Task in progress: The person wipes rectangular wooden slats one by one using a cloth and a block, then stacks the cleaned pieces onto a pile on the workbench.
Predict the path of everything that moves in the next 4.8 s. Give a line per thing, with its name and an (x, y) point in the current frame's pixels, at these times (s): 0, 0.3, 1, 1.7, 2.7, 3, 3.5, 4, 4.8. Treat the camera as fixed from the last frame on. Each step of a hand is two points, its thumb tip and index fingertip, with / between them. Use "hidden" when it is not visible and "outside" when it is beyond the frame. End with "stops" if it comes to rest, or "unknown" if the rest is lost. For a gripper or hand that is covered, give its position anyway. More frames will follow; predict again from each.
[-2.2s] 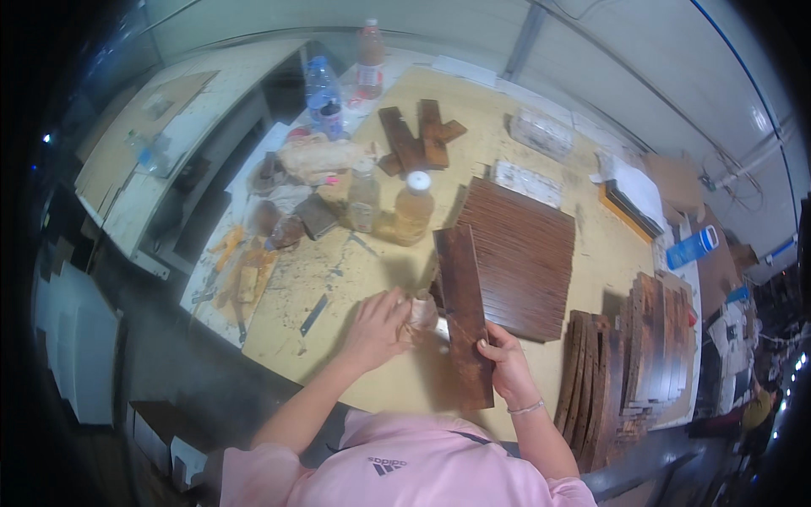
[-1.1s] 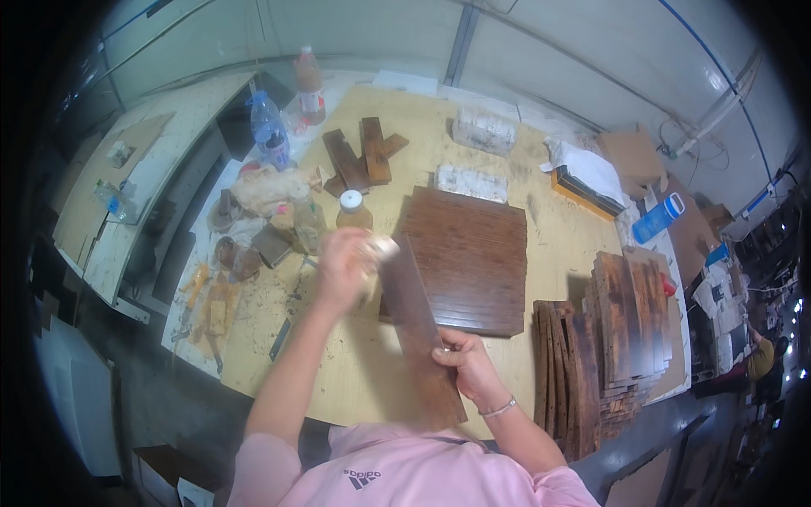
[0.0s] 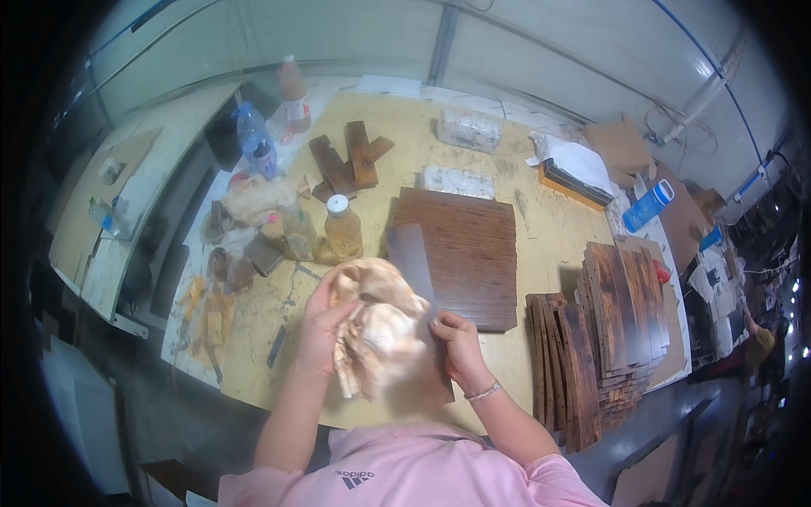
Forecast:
stained cream cloth: (376, 327) (424, 358) (366, 349) (362, 294) (438, 409) (448, 377) (364, 276) (413, 316) (401, 361)
dark brown wooden slat: (422, 304) (424, 301) (429, 302) (415, 348) (455, 319) (440, 314) (428, 338) (439, 342) (577, 359)
left hand: (354, 295)/(352, 264) (409, 381)/(424, 368) (412, 378)/(433, 367) (343, 286)/(343, 272) (425, 408)/(441, 401) (446, 402)/(458, 398) (355, 276)/(358, 263) (423, 317)/(418, 301) (408, 347)/(409, 337)
right hand: (430, 325)/(422, 316) (436, 315)/(431, 304) (436, 322)/(419, 322) (418, 356)/(388, 373) (478, 313)/(439, 319) (467, 311)/(426, 323) (453, 333)/(426, 349) (452, 336)/(428, 349) (579, 391)/(601, 376)

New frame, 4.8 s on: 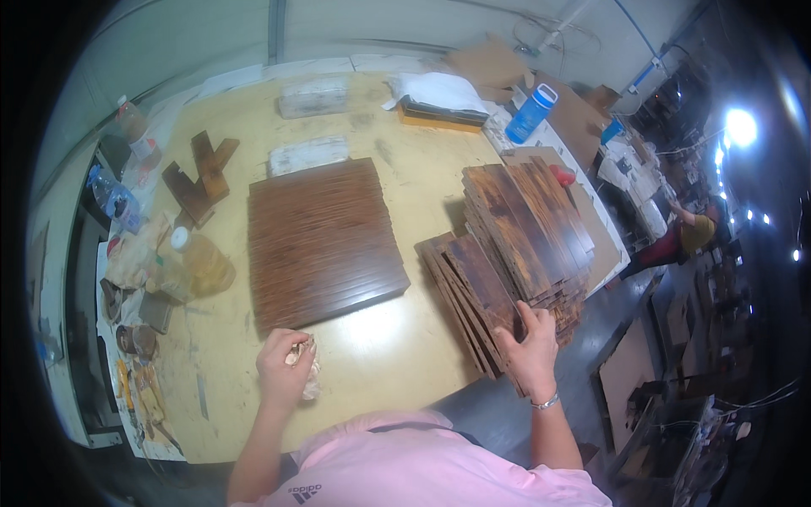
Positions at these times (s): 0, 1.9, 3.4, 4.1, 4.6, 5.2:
stained cream cloth: (307, 368) (436, 378) (288, 389) (205, 332) (294, 391) (248, 382)
dark brown wooden slat: (492, 298) (503, 314) (496, 302) stops
brown wooden slat with dark knot: hidden hidden (338, 312) (303, 335) (328, 276) (320, 301)
left hand: (308, 350)/(303, 341) (453, 346)/(457, 343) (268, 372)/(269, 358) (178, 294)/(173, 277) (289, 387)/(291, 367) (324, 364)/(308, 353)
right hand: (507, 331)/(526, 307) (495, 366)/(483, 359) (339, 336)/(337, 319) (319, 345)/(323, 350) (337, 265)/(330, 275) (328, 292)/(319, 300)

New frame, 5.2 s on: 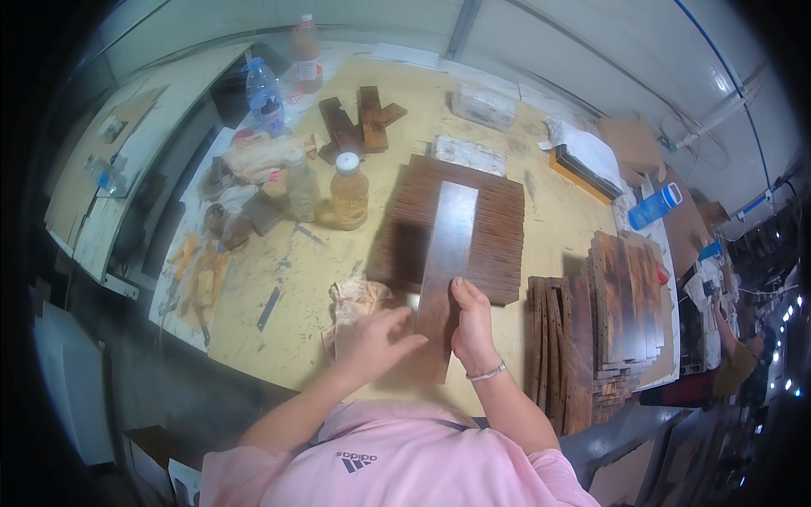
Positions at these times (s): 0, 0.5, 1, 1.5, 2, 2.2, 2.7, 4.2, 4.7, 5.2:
brown wooden slat with dark knot: (444, 281) (429, 292) (428, 293) (419, 275) (460, 264) (450, 270) (420, 311) (436, 296) (438, 322) (451, 309)
yellow block: (205, 286) (205, 286) (205, 286) (376, 283) (412, 365) (418, 368) (336, 238) (469, 370) (265, 243) hidden
left hand: (420, 337)/(407, 320) (385, 330)/(393, 333) (203, 293)/(191, 286) (370, 303)/(368, 276) (399, 376)/(408, 358) (404, 378)/(409, 359) (340, 258)/(330, 238) (459, 383)/(466, 359) (270, 257)/(258, 242) (302, 298)/(293, 282)
right hand: (455, 278)/(443, 281) (429, 308)/(428, 290) (429, 311)/(424, 293) (425, 290)/(424, 263) (462, 272)/(463, 249) (457, 277)/(453, 257) (438, 318)/(425, 300) (433, 311)/(412, 305) (436, 335)/(408, 337) (447, 321)/(424, 320)

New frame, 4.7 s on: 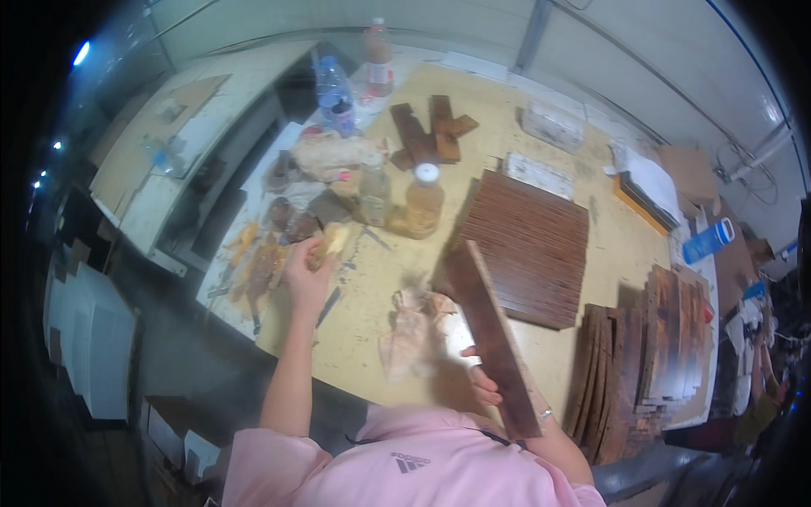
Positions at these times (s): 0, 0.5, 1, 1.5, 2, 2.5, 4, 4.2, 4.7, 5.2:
stained cream cloth: (416, 332) (416, 332) (518, 392) (483, 235) (526, 290) (509, 323) (502, 389) (454, 363) (447, 276) (415, 325)
brown wooden slat with dark knot: (494, 340) (510, 329) (497, 313) (486, 326) (514, 308) (504, 301) (536, 298) (551, 299) (538, 295) (530, 287)
left hand: (331, 259)/(321, 243) (359, 302)/(352, 285) (486, 394)/(503, 386) (461, 245)/(474, 233) (514, 312)/(526, 279) (493, 339)/(514, 319) (497, 402)/(518, 399) (455, 371)/(469, 356) (445, 283)/(451, 260) (491, 347)/(494, 314)
right hand: (491, 353)/(463, 352) (506, 341)/(482, 337) (503, 317)/(498, 320) (503, 332)/(496, 323) (524, 311)/(525, 301) (516, 322)/(515, 310) (562, 303)/(524, 294) (577, 302)/(537, 292) (566, 304)/(524, 294) (558, 299)/(520, 287)

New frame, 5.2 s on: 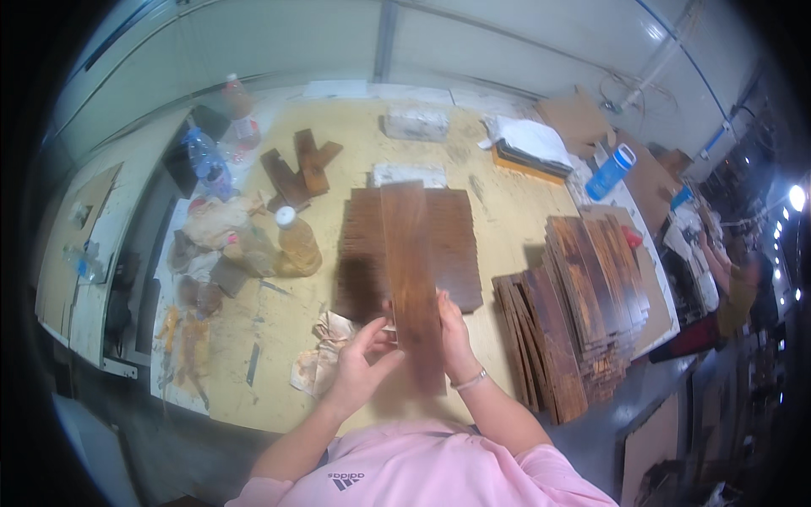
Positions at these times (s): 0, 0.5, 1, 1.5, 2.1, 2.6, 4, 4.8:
stained cream cloth: (322, 355) (322, 355) (350, 338) (399, 397) (364, 294) (322, 273) (334, 355) (587, 375)
brown wooden slat with dark knot: (413, 286) (434, 273) (433, 278) (444, 284) (400, 344) (409, 336) (555, 342) (534, 327)
left hand: (399, 353)/(392, 322) (434, 374)/(426, 344) (341, 352)/(348, 334) (392, 403)/(400, 392) (365, 291)/(368, 283) (317, 262)/(318, 253) (330, 357)/(325, 348) (561, 380)/(573, 374)
right hand: (443, 289)/(405, 290) (467, 275)/(424, 270) (461, 269)/(420, 271) (475, 270)/(431, 279) (421, 325)/(386, 335) (432, 335)/(402, 343) (430, 341)/(440, 302) (544, 403)/(573, 375)

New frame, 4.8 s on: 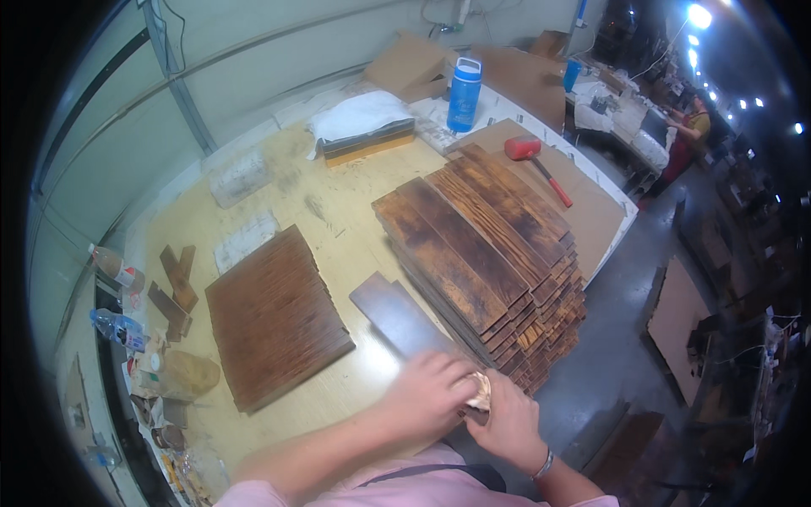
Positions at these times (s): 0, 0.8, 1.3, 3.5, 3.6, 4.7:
stained cream cloth: (478, 390) (413, 307) (374, 272) (293, 431) (285, 427) (253, 483)
brown wooden slat with dark knot: (418, 336) (430, 371) (420, 360) (353, 450) (349, 449) (301, 455)
left hand: (461, 397)/(471, 386) (396, 312)/(402, 309) (358, 280)/(361, 270) (292, 436)/(298, 432) (287, 434)/(293, 430) (220, 446)/(233, 437)
right hand: (468, 416)/(489, 371) (468, 420)/(484, 374) (465, 419)/(483, 371) (407, 472)/(376, 438) (406, 472)/(376, 438) (379, 473)/(355, 446)

